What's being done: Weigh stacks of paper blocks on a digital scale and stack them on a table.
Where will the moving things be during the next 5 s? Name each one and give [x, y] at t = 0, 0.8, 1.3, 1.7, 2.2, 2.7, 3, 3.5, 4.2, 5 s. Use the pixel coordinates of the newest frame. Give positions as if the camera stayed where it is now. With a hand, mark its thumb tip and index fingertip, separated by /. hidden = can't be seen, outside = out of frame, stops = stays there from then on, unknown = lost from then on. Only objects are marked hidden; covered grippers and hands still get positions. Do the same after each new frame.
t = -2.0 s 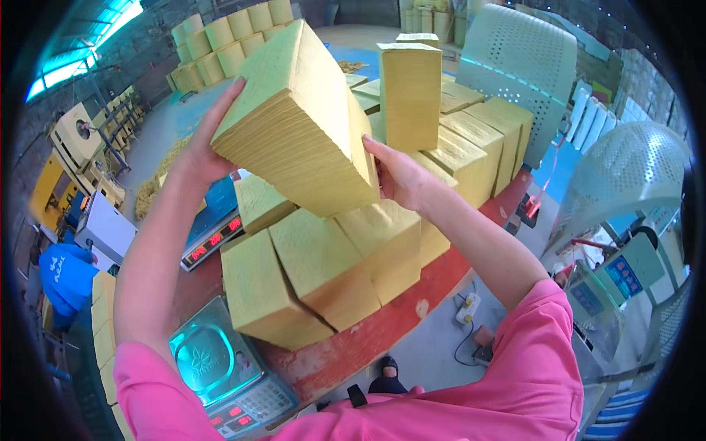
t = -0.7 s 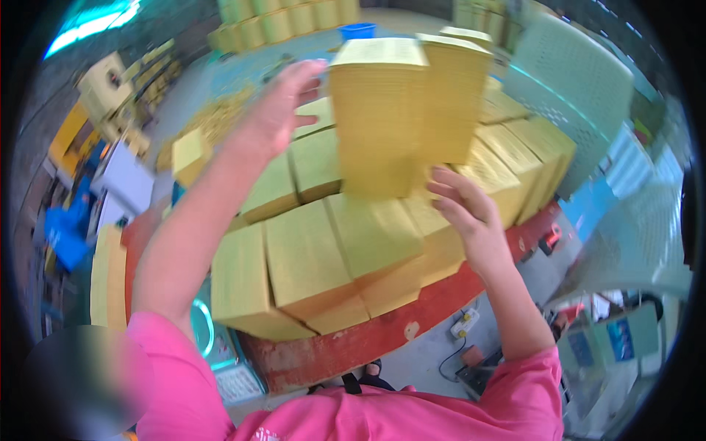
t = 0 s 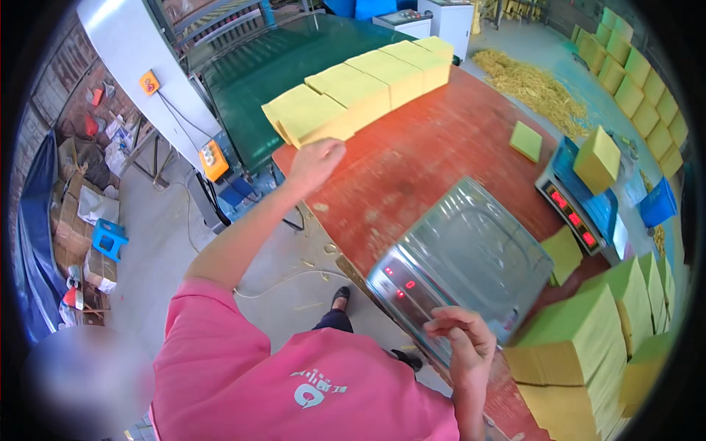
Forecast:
yellow paper block: [318, 123] [322, 202] [459, 208] [504, 254] [466, 266] stops
yellow paper block: [359, 97] [359, 97] [359, 97] [359, 97] [363, 103] [337, 180] [318, 199] [305, 223] [530, 201] [525, 219]
left hand: [347, 153]/[343, 145] [312, 217]/[322, 173] [407, 179]/[453, 193] [440, 260]/[449, 299] [368, 108]/[358, 83] [306, 196]/[339, 176] [278, 202]/[290, 202] [284, 226]/[294, 213] [517, 152]/[519, 157] [520, 179]/[508, 187]
right hand: [451, 329]/[445, 311] [304, 244]/[309, 232] [417, 268]/[459, 224] [490, 291]/[517, 255] [411, 242]/[427, 209] [363, 182]/[381, 162] [332, 212]/[349, 203] [318, 241]/[336, 234] [565, 231]/[544, 224] [548, 252]/[530, 247]

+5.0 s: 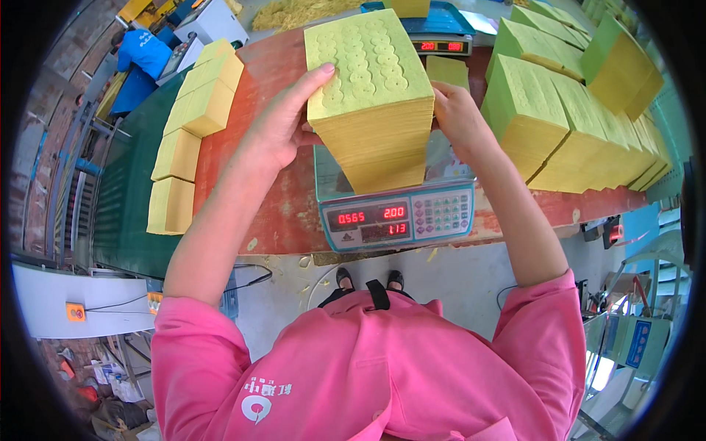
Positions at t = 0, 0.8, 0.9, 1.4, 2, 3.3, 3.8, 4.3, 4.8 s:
thin bunch of yellow paper sheets: hidden hidden hidden hidden hidden [338, 37] [336, 35] [288, 112] [282, 236]
left hand: [327, 63]/[338, 79] [263, 170]/[285, 159] [250, 190]/[274, 180] [238, 240]/[265, 232] [248, 221]/[276, 215] [343, 50]/[342, 46] [338, 43]/[338, 44] [274, 127]/[276, 125] [274, 272]/[268, 265]
right hand: [419, 83]/[404, 96] [477, 160]/[468, 147] [486, 181]/[477, 167] [485, 200]/[474, 191] [491, 201]/[479, 193] unknown

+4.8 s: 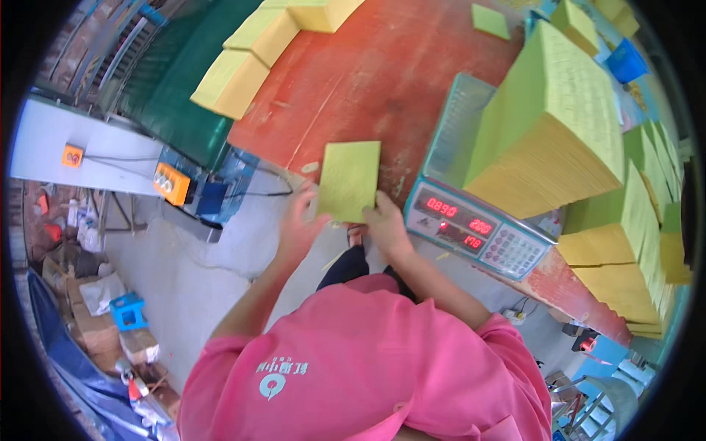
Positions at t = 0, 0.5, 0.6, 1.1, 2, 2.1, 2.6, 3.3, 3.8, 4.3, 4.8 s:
yellow paper block: [507, 176] [507, 176] [507, 176] [507, 176] [507, 176] [507, 176] [507, 176] [507, 176] [480, 170] [485, 192] [630, 219]
yellow paper block: [555, 121] [555, 121] [555, 121] [555, 121] [555, 121] [555, 121] [555, 121] [555, 121] [523, 119] [516, 144] [660, 138]
thin bunch of yellow paper sheets: [349, 181] [438, 106] [554, 64] [582, 86] [582, 98] [582, 98] [582, 98] [582, 98] [555, 93] [541, 116] hidden
left hand: [317, 211]/[314, 200] [363, 111]/[385, 103] [453, 31]/[458, 48] [545, 48]/[525, 59] [486, 66]/[468, 89] [413, 97]/[411, 122] [291, 179]/[301, 191] [359, 122]/[378, 137] [516, 55]/[503, 69] [517, 80]/[508, 104] [621, 41]/[634, 70]
right hand: [362, 207]/[354, 199] [481, 201]/[484, 190] [582, 159]/[592, 128] [600, 126]/[607, 101] [603, 173]/[619, 152] [597, 208]/[613, 188] [562, 255]/[568, 235] [571, 223]/[571, 206] [547, 142]/[529, 132] [481, 230]/[467, 216] [632, 247]/[617, 220]

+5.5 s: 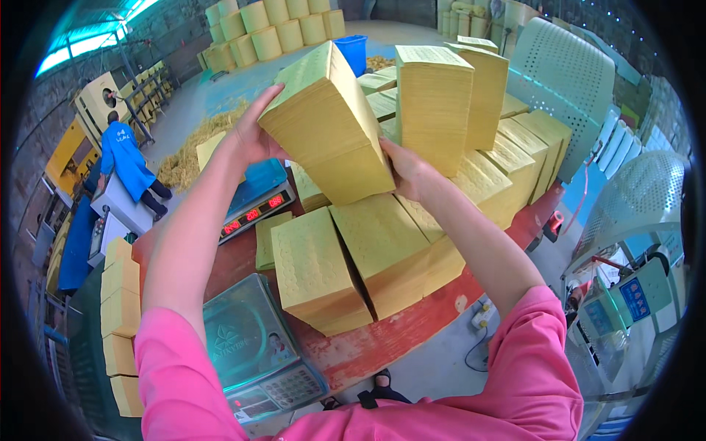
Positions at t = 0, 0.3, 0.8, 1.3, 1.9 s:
yellow paper block: [317, 107] [337, 111] [360, 110] stops
thin bunch of yellow paper sheets: [298, 77] [329, 71] [341, 73] hidden hidden
left hand: [278, 83]/[303, 102] [307, 75]/[321, 94] [292, 85]/[313, 88] [158, 333]/[159, 325] [132, 311]/[121, 304]
right hand: [379, 137]/[364, 152] [395, 171]/[389, 173] [413, 207]/[409, 182] [212, 396]/[199, 376] [203, 420]/[191, 409]

